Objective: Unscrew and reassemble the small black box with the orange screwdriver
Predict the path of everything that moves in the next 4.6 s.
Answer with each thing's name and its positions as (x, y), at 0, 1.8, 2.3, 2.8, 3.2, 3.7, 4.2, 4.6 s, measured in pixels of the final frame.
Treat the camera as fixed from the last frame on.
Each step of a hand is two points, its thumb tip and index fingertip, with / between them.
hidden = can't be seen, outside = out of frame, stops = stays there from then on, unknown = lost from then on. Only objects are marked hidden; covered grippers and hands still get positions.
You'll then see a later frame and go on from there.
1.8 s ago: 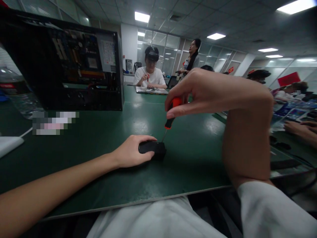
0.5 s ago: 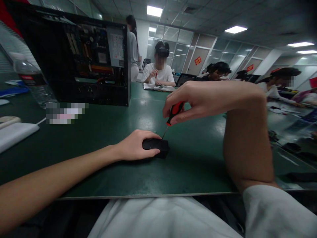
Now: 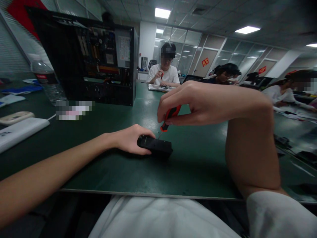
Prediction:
orange and black screwdriver: (166, 123) (157, 135) (169, 145) (173, 135) (174, 136) (181, 120) (181, 122) (184, 119)
small black box: (156, 147) hidden (157, 153) (158, 151) (162, 148) stops
flat black box cover: (156, 143) hidden (157, 148) (158, 147) (163, 144) stops
right hand: (170, 121)/(162, 128) (151, 117)/(153, 114) (170, 157)/(157, 139) (167, 142)/(160, 137) (172, 138)/(163, 136) (174, 125)/(177, 130) (184, 120)/(185, 120) (181, 114)/(186, 112)

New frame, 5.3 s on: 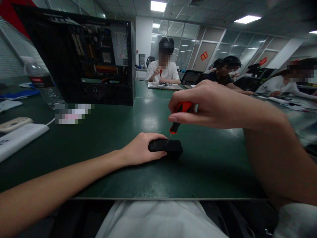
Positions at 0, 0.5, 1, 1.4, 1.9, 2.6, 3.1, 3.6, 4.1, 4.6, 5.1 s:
orange and black screwdriver: (175, 126) (175, 127) (176, 128) (177, 127) (178, 126) (186, 138) (184, 133) (187, 130) (183, 137) (184, 139) (182, 137)
small black box: (166, 148) (164, 149) (164, 148) (164, 147) (164, 147) (162, 148) (161, 150) (161, 149) (162, 150) (155, 144) (160, 146)
flat black box cover: (166, 144) (164, 145) (164, 144) (164, 144) (164, 144) (163, 145) (162, 146) (162, 146) (162, 146) (155, 140) (160, 142)
left hand: (166, 155)/(168, 142) (160, 153)/(162, 142) (161, 154)/(162, 142) (161, 154)/(162, 141) (160, 153)/(162, 141) (167, 156)/(168, 143) (168, 156)/(167, 145) (168, 155)/(167, 145) (169, 154)/(169, 143) (158, 151)/(161, 139) (163, 151)/(163, 140)
right hand: (168, 123)/(173, 121) (169, 124)/(174, 123) (168, 122)/(175, 121) (171, 121)/(176, 119) (182, 128)/(175, 128) (191, 140)/(184, 139) (186, 132)/(179, 130) (191, 128)/(180, 127) (183, 138)/(176, 133) (181, 145)/(182, 140) (180, 142)/(181, 139)

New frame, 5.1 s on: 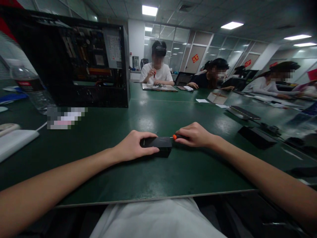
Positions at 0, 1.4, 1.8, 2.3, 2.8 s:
orange and black screwdriver: (178, 137) (169, 131) stops
small black box: (157, 147) (157, 147) (196, 106) (232, 118) (233, 120)
flat black box cover: (157, 142) (145, 122) (149, 123) (151, 126) (152, 126)
left hand: (160, 151)/(159, 140) (148, 127)/(146, 128) (150, 129)/(148, 131) (151, 131)/(149, 133) (151, 131)/(149, 134)
right hand: (176, 141)/(176, 138) (165, 154)/(158, 135) (197, 108)/(197, 98) (231, 120)/(237, 119) (239, 117)/(244, 114)

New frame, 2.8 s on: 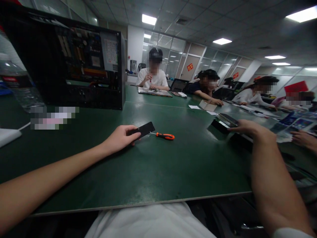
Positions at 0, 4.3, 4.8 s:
flat black box cover: (144, 130) (228, 119) (225, 121)
left hand: (143, 134)/(141, 138) (151, 154)/(146, 162) (151, 155)/(147, 162)

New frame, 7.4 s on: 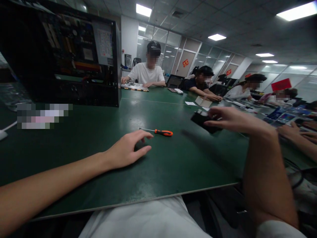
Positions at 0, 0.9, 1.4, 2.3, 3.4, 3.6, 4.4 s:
orange and black screwdriver: (159, 132) (167, 125) (173, 121) (168, 122) (171, 122) (172, 123) (173, 124)
left hand: (150, 149)/(152, 140) (159, 156)/(160, 146) (156, 156)/(160, 147) stops

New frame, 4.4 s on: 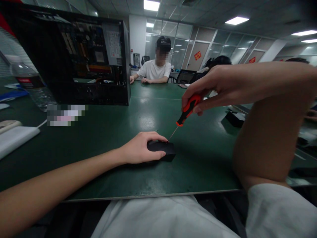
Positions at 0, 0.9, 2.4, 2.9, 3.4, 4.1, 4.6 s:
orange and black screwdriver: (183, 118) (176, 117) (169, 125) (164, 126) (164, 130) (166, 125) (173, 121)
left hand: (165, 154)/(170, 144) (165, 154)/(170, 143) (154, 158)/(160, 144) (155, 158)/(161, 144) (156, 156)/(162, 138) (156, 157)/(161, 143) (162, 154)/(164, 144)
right hand: (195, 113)/(183, 111) (182, 113)/(176, 112) (167, 124)/(166, 123) (164, 125)/(159, 127) (162, 129)/(157, 133) (168, 123)/(157, 125) unknown

